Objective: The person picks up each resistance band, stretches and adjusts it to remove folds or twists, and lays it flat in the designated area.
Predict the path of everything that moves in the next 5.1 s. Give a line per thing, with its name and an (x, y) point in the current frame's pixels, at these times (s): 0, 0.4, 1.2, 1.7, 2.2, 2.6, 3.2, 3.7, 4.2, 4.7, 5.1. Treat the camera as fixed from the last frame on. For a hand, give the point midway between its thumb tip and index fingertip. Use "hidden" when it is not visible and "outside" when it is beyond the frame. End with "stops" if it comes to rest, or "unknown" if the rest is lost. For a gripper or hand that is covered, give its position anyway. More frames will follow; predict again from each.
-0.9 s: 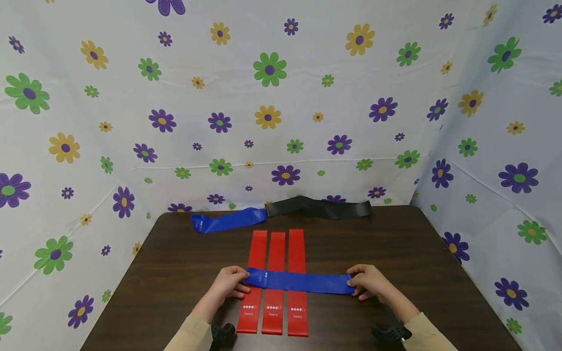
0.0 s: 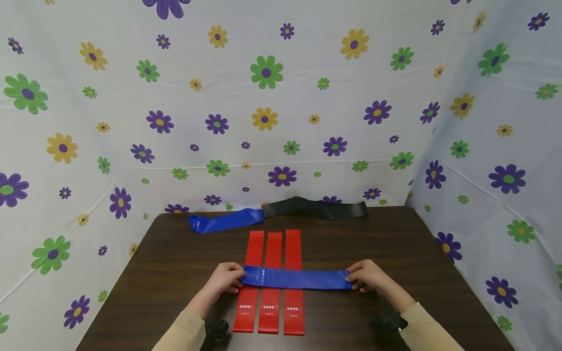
blue resistance band: (296, 280) (298, 276) (302, 267) (302, 270) (303, 266) (306, 268) (310, 270) (311, 271) (313, 269) stops
left hand: (244, 277) (243, 278) (253, 280) (255, 285) (261, 291) (267, 302) (277, 310) (284, 315) (289, 317) (297, 323) (304, 327)
right hand: (347, 280) (348, 271) (347, 247) (341, 245) (340, 234) (340, 229) (337, 229) (336, 227) (334, 224) (332, 225) (330, 225)

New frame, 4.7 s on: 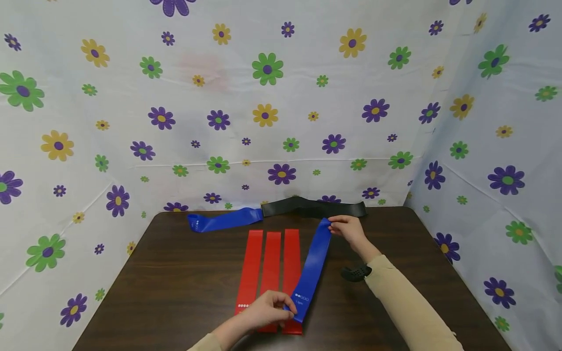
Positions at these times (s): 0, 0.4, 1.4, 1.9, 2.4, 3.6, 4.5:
left hand: (294, 320) (302, 324) (318, 328) stops
right hand: (331, 223) (328, 224) (321, 228) (319, 231) (317, 232) (313, 233) (311, 233)

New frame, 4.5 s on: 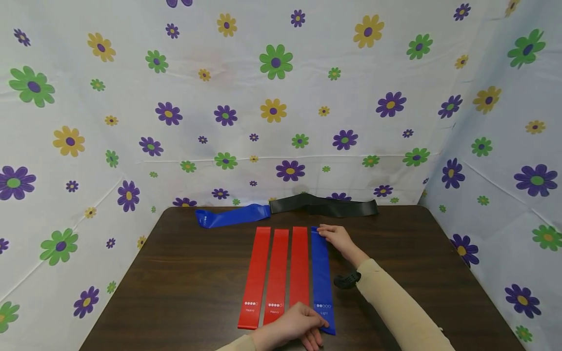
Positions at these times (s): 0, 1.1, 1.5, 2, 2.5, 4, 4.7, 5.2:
blue resistance band: (321, 276) (322, 277) (317, 251) stops
blue resistance band: (234, 217) (234, 217) (234, 217) (234, 217) (234, 217) (242, 214) (261, 225) (257, 243)
left hand: (328, 330) (330, 334) (292, 293) (237, 248) (206, 227) (223, 208) (253, 219) (245, 259)
right hand: (319, 232) (323, 229) (314, 228) (286, 231) (273, 240) (266, 254) (267, 243) (269, 246)

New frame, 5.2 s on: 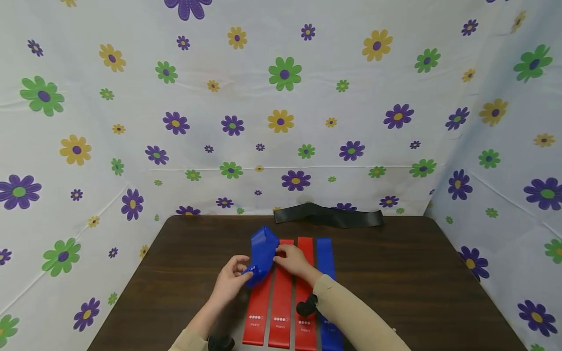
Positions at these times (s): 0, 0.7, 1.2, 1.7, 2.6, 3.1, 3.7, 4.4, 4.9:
blue resistance band: (263, 253) (261, 263) (261, 265) (257, 257) (279, 270) (280, 295) stops
left hand: (250, 270) (249, 295) (248, 297) (240, 284) (251, 288) (244, 310) (244, 314) stops
right hand: (274, 256) (273, 249) (268, 250) (270, 234) (307, 254) (306, 287) (305, 290) (309, 269) (310, 269)

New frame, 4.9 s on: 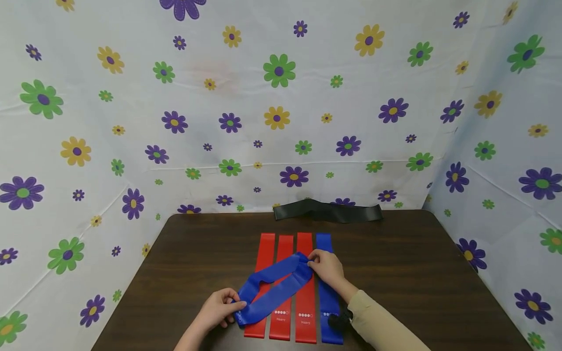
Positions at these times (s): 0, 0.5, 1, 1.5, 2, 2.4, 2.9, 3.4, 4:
blue resistance band: (278, 292) (279, 285) (279, 285) (277, 286) (276, 285) (278, 278) (284, 270) (286, 286) (287, 286)
left hand: (241, 308) (241, 304) (240, 300) (243, 307) (243, 307) (240, 309) (235, 295) (237, 301) (242, 299)
right hand: (308, 264) (316, 257) (312, 256) (310, 261) (306, 268) (313, 254) (326, 246) (330, 268) (330, 267)

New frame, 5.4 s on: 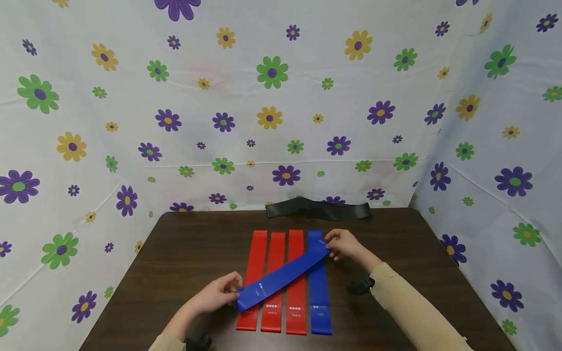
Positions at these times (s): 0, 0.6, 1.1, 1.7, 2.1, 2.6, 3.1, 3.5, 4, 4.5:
blue resistance band: (284, 276) (288, 275) (292, 277) (297, 278) (300, 277) (304, 279) (310, 279) (318, 280) (326, 280) (335, 280)
left hand: (240, 295) (247, 303) (252, 312) (261, 322) (265, 325) (272, 330) (284, 336) (296, 338) (313, 342) (330, 342)
right hand: (327, 245) (326, 239) (327, 237) (328, 233) (329, 232) (330, 231) (331, 230) (333, 228) (337, 227) (340, 224)

